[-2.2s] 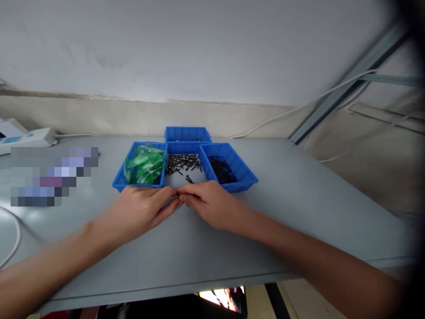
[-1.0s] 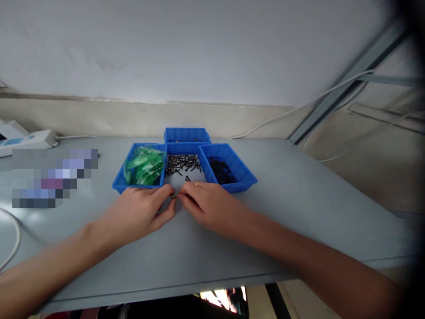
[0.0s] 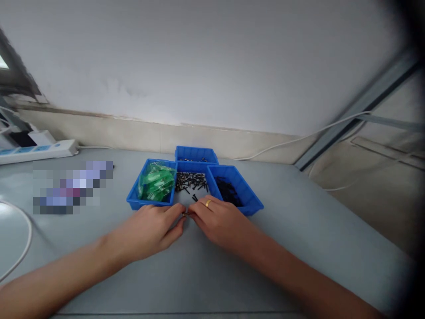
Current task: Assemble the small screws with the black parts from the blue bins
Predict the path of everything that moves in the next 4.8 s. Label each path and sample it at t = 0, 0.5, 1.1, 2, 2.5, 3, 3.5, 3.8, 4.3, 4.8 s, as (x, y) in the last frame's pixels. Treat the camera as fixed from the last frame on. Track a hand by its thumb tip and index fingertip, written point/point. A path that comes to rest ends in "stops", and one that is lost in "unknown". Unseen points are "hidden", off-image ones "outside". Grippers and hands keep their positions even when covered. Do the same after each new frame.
left hand: (182, 222)/(180, 222) (184, 217)/(179, 216) (185, 217)/(183, 210) (186, 222)/(180, 220) (186, 226)/(183, 222) (186, 229)/(182, 228) (184, 227)/(178, 225) (184, 227)/(174, 229) stops
right hand: (195, 214)/(195, 217) (194, 215)/(189, 215) (195, 213)/(193, 216) (193, 217)/(194, 226) (190, 226)/(190, 235) (190, 227)/(187, 235) (193, 224)/(195, 231) (194, 224)/(196, 229) (200, 219)/(195, 222) (193, 222)/(193, 227)

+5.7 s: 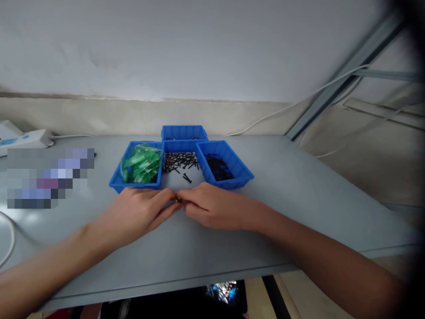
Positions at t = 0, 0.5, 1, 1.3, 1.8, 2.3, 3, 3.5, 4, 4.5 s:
small black screw with shiny head: (178, 199) (176, 200) (175, 200) (175, 200) (176, 198) (177, 196) (177, 199) (175, 194) (187, 174) (209, 151)
left hand: (176, 207)/(169, 205) (176, 207)/(168, 205) (175, 205)/(166, 206) (175, 206)/(167, 206) (174, 204)/(169, 204) (173, 201)/(173, 198) (174, 204)/(172, 203) (172, 201)/(171, 197) (172, 201)/(167, 202) (171, 207)/(162, 210)
right hand: (185, 207)/(186, 216) (179, 201)/(182, 210) (178, 198)/(179, 199) (181, 195)/(180, 203) (182, 196)/(187, 206) (184, 196)/(185, 207) (184, 203)/(188, 207) (185, 195)/(186, 200) (199, 182)/(197, 187) (214, 151)/(214, 157)

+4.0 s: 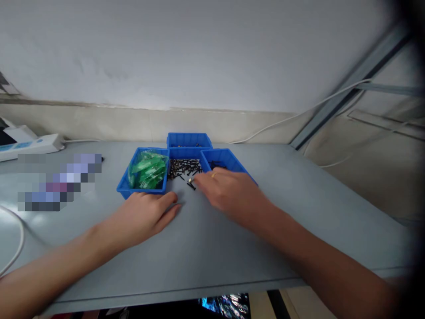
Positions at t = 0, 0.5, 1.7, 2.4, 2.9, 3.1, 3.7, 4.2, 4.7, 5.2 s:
small black screw with shiny head: (191, 181) (213, 158) hidden hidden hidden hidden hidden hidden hidden hidden
small black screw: (191, 186) (191, 186) hidden (174, 203) (178, 199) (179, 199) (181, 205) hidden hidden hidden
left hand: (176, 206)/(170, 207) (174, 212)/(166, 216) (168, 216)/(163, 221) (172, 207)/(165, 214) (171, 206)/(166, 213) (175, 207)/(168, 213) (176, 210)/(179, 210) (174, 209)/(178, 210) (177, 216)/(179, 215) (177, 214)/(174, 216)
right hand: (203, 189)/(201, 194) (218, 159)/(218, 164) (185, 180)/(179, 180) (180, 204)/(186, 210) (182, 203)/(186, 210) (186, 202)/(189, 208) (187, 206)/(189, 217) (186, 206)/(188, 220) (188, 215)/(190, 225) (184, 218)/(190, 224)

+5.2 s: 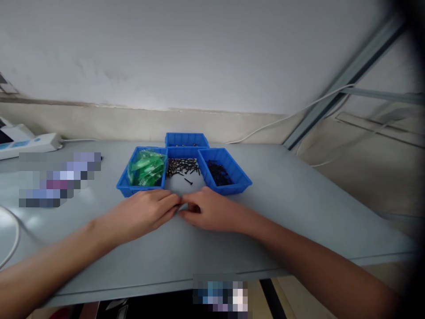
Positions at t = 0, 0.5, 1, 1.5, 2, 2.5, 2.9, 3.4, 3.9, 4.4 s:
left hand: (178, 210)/(175, 212) (177, 211)/(168, 217) (173, 213)/(171, 215) (174, 218)/(171, 219) (171, 214)/(168, 219) (173, 214)/(171, 217) (171, 214)/(170, 215) (172, 218)/(168, 221) (173, 217)/(168, 220) (177, 214)/(172, 215)

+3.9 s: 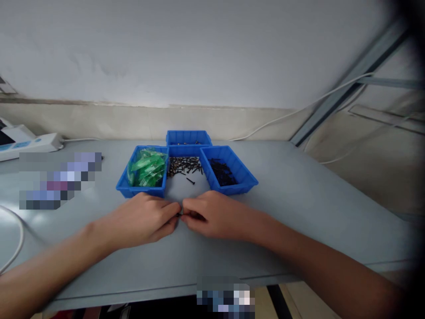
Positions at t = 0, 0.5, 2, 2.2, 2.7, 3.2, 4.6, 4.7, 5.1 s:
left hand: (173, 219)/(169, 222) (178, 217)/(172, 218) (173, 212)/(167, 216) (177, 213)/(173, 216) (174, 216)/(173, 218) (176, 211)/(171, 214) (177, 219)/(174, 221) stops
right hand: (186, 220)/(193, 222) (185, 217)/(189, 219) (184, 215)/(188, 218) (183, 212)/(185, 216) (183, 218)/(187, 218) (183, 209)/(189, 214) (182, 222)/(188, 217) (182, 222)/(187, 218) (180, 216)/(185, 215)

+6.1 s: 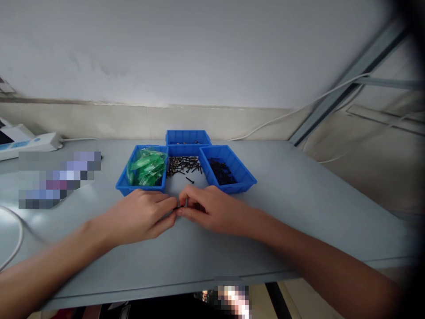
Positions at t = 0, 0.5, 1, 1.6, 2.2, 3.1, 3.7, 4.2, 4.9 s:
left hand: (176, 214)/(169, 216) (176, 213)/(170, 213) (176, 210)/(171, 211) (174, 207)/(166, 210) (175, 210)/(171, 212) (175, 211)/(172, 211) (175, 207)/(168, 209) (178, 212)/(178, 210) (176, 208)/(170, 212)
right hand: (179, 213)/(182, 211) (185, 212)/(184, 210) (184, 209)/(186, 213) (185, 207)/(185, 206) (180, 210)/(182, 208) (181, 211)/(181, 209) (185, 205)/(185, 209) (184, 208)/(191, 214) (183, 207)/(188, 212)

